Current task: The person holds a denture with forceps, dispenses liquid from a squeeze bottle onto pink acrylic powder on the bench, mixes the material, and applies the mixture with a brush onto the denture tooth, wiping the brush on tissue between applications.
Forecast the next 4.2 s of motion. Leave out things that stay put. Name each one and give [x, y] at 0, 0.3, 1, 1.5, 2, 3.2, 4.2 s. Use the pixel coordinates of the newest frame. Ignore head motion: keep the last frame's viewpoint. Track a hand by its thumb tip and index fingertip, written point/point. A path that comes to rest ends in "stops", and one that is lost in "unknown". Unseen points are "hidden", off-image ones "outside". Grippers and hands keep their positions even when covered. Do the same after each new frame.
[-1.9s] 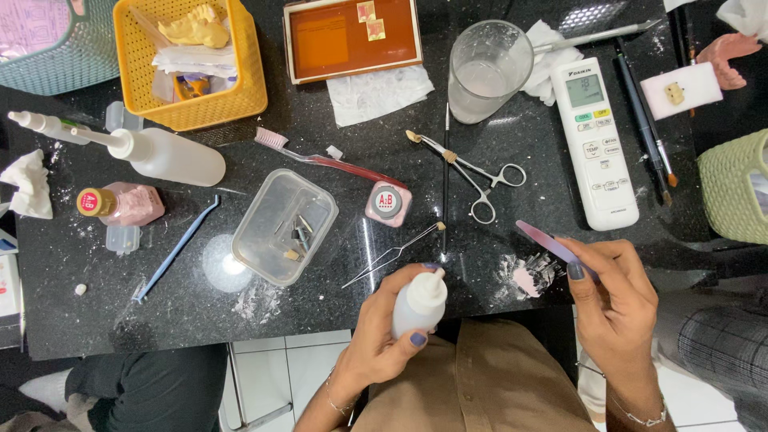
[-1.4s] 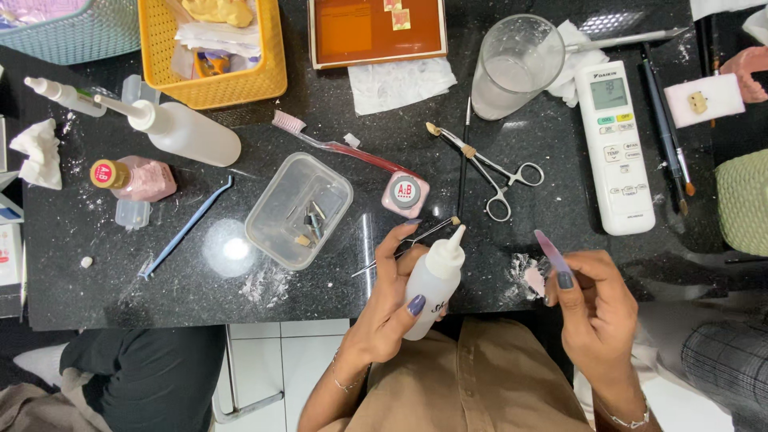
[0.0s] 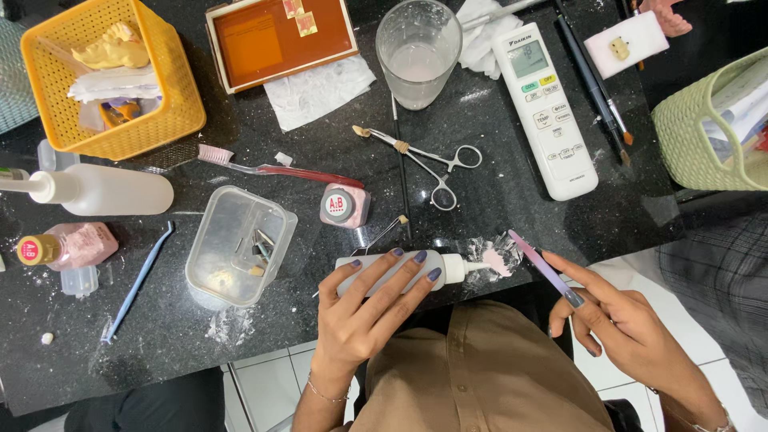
white squeeze bottle with black handwriting: [398, 272] [400, 270] [409, 271] [406, 270] [371, 281] [292, 290] [291, 293]
purple mixing spatula: [548, 271] [546, 277] [547, 282] [550, 287] [546, 292] [554, 283] [533, 282]
left hand: [413, 286]/[428, 277] [416, 285]/[431, 276] [426, 284]/[444, 276] [415, 285]/[432, 270] [383, 281]/[349, 272] [318, 290]/[246, 281] [318, 293]/[243, 286]
right hand: [576, 305]/[548, 255] [571, 308]/[550, 261] [565, 307]/[550, 268] [569, 314]/[552, 270] [552, 314]/[538, 271] [567, 303]/[547, 266] [555, 297]/[535, 271]

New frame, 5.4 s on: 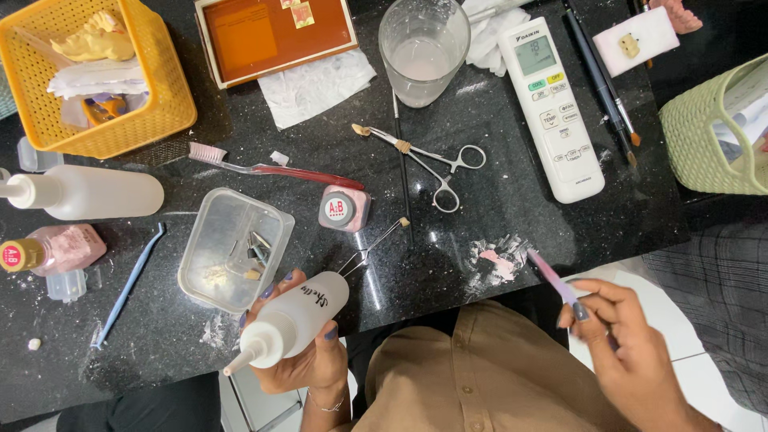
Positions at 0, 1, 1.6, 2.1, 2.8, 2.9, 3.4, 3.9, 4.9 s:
white squeeze bottle with black handwriting: [296, 317] [315, 338] [406, 296] [416, 284] [357, 289] [323, 295] [292, 311] stops
purple mixing spatula: [565, 293] [493, 330] [515, 324] [557, 309] [541, 311] [540, 310] [527, 307] [532, 308] [545, 298]
pink acrylic mixture: [498, 263] [492, 270] [501, 279] [501, 279] [502, 281] [503, 282] [495, 275] stops
left hand: [325, 322]/[252, 303] [350, 343]/[272, 333] [428, 309]/[451, 301] [437, 302]/[462, 290] [362, 293]/[344, 292] [339, 295]/[302, 299] [318, 304]/[251, 313] stops
right hand: [586, 317]/[584, 284] [491, 332]/[470, 328] [514, 327]/[494, 318] [559, 329]/[559, 296] [548, 323]/[541, 297] [552, 323]/[543, 299] [544, 325]/[532, 303] [546, 322]/[542, 295] [564, 317]/[558, 291]

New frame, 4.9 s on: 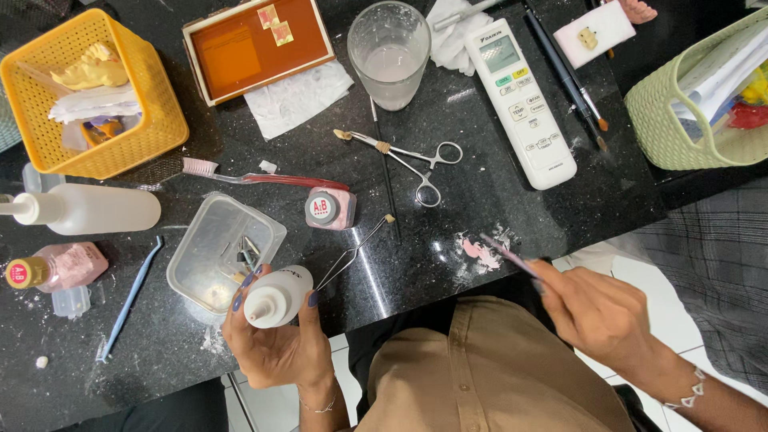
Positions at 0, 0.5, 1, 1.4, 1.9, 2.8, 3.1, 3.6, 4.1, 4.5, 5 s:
white squeeze bottle with black handwriting: [278, 296] [279, 300] [278, 308] [279, 304] [278, 303] [279, 304] [280, 301] [279, 301] [296, 300] [356, 282] [370, 270]
purple mixing spatula: [526, 268] [508, 302] [490, 316] [486, 309] [487, 289] [508, 267] [517, 262] [506, 280] [512, 293] [527, 279] [503, 282]
left hand: [306, 290]/[240, 296] [305, 294]/[239, 299] [307, 300]/[242, 308] [307, 297]/[240, 304] [305, 296]/[237, 303] [307, 296]/[241, 302] [307, 295]/[241, 301] [307, 295]/[241, 300] [324, 292]/[277, 302] [374, 285]/[397, 285] [372, 278]/[412, 271]
right hand: [546, 285]/[537, 259] [510, 323]/[515, 295] [488, 333]/[499, 328] [481, 325]/[492, 323] [487, 308]/[483, 258] [526, 289]/[508, 253] [532, 281]/[512, 251] [526, 295]/[497, 274] [518, 317]/[516, 283] [527, 314]/[532, 274] [515, 313]/[503, 267]

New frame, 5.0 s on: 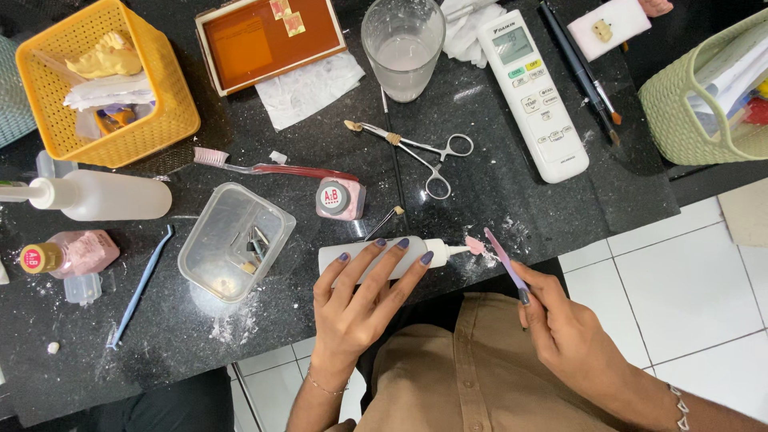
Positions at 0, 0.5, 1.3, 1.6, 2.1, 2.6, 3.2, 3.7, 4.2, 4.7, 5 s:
purple mixing spatula: [514, 275] [507, 277] [531, 259] [526, 262] [537, 261] [540, 313] [497, 316] [510, 291] [519, 280] [519, 275] [521, 271]
left hand: [382, 268]/[423, 261] [396, 274]/[417, 261] [398, 279]/[412, 269] [398, 280]/[409, 269] [399, 281]/[411, 270] [400, 278]/[412, 271] [396, 280]/[420, 273] [399, 281]/[426, 274] [403, 283]/[419, 273] [396, 287]/[407, 275] [395, 287]/[408, 275]
right hand: [526, 307]/[514, 261] [538, 307]/[516, 267] [551, 290]/[533, 258] [547, 283]/[531, 255] [557, 287]/[544, 255] [539, 316]/[536, 312] [490, 316]/[494, 314] [519, 312]/[514, 300] [536, 302]/[529, 282] [544, 297]/[535, 279] [545, 294]/[539, 279]

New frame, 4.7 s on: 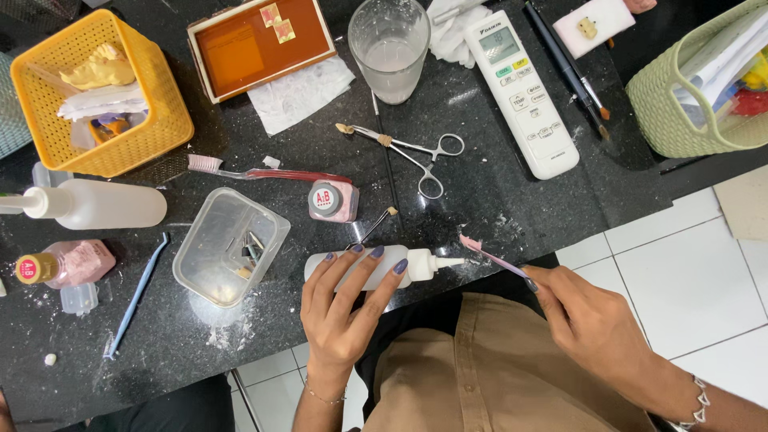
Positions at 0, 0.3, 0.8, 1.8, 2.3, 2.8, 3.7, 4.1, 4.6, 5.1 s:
purple mixing spatula: [514, 269] [516, 264] [518, 271] [517, 271] [514, 272] [509, 259] [520, 237] [537, 245] [492, 284] [495, 278]
pink acrylic mixture: [470, 244] [470, 243] [472, 243] [471, 242] [470, 242] [464, 249] [464, 250] [464, 250] [459, 251] [450, 251]
left hand: [389, 283]/[399, 270] [389, 283]/[401, 269] [392, 283]/[403, 270] [391, 281]/[402, 268] [384, 283]/[394, 268] [379, 279]/[387, 268] [376, 277]/[386, 268] [374, 279]/[382, 270] stops
right hand: [540, 290]/[530, 272] [541, 287]/[534, 271] [540, 292]/[542, 283] [539, 292]/[541, 285] [538, 287]/[537, 280] [543, 273]/[517, 254] [543, 265]/[526, 243] [551, 274]/[550, 253] [499, 312]/[505, 280] [505, 297]/[498, 269]

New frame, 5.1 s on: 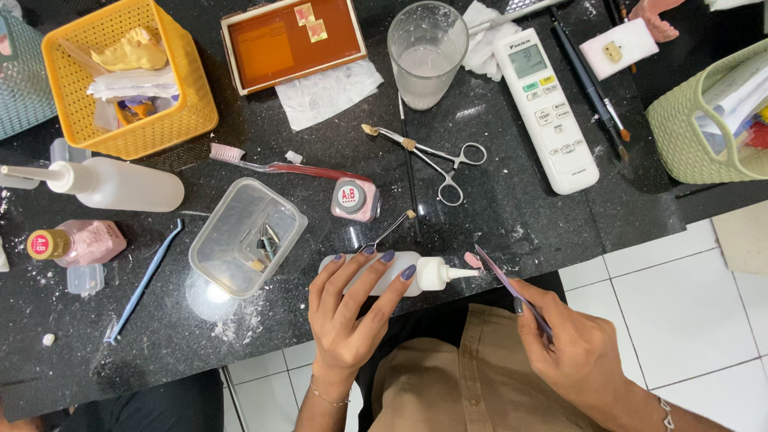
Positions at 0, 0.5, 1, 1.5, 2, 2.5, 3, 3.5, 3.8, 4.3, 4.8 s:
white squeeze bottle with black handwriting: [382, 274] [383, 272] [389, 270] [396, 270] [396, 266] [398, 269] [380, 267] stops
purple mixing spatula: [512, 292] [506, 294] [543, 286] [578, 276] [538, 287] [537, 290] [522, 293] [519, 293] stops
pink acrylic mixture: [473, 260] [476, 260] [485, 258] [485, 258] [485, 257] [485, 258] [483, 257] [481, 256] [480, 256] [479, 257] [488, 254]
left hand: [393, 283]/[405, 276] [403, 282]/[420, 275] [395, 283]/[432, 277] [415, 285]/[440, 277] [408, 282]/[437, 274] [418, 285]/[442, 274] [398, 276]/[413, 268] [391, 274]/[396, 269] stops
right hand: [522, 311]/[517, 282] [519, 311]/[510, 285] [551, 301]/[548, 271] [583, 289]/[581, 260] [561, 307]/[544, 278] [561, 310]/[542, 280] [544, 312]/[526, 285] [537, 309]/[526, 283] [529, 304]/[520, 278] [530, 303]/[519, 277] [535, 302]/[526, 277]

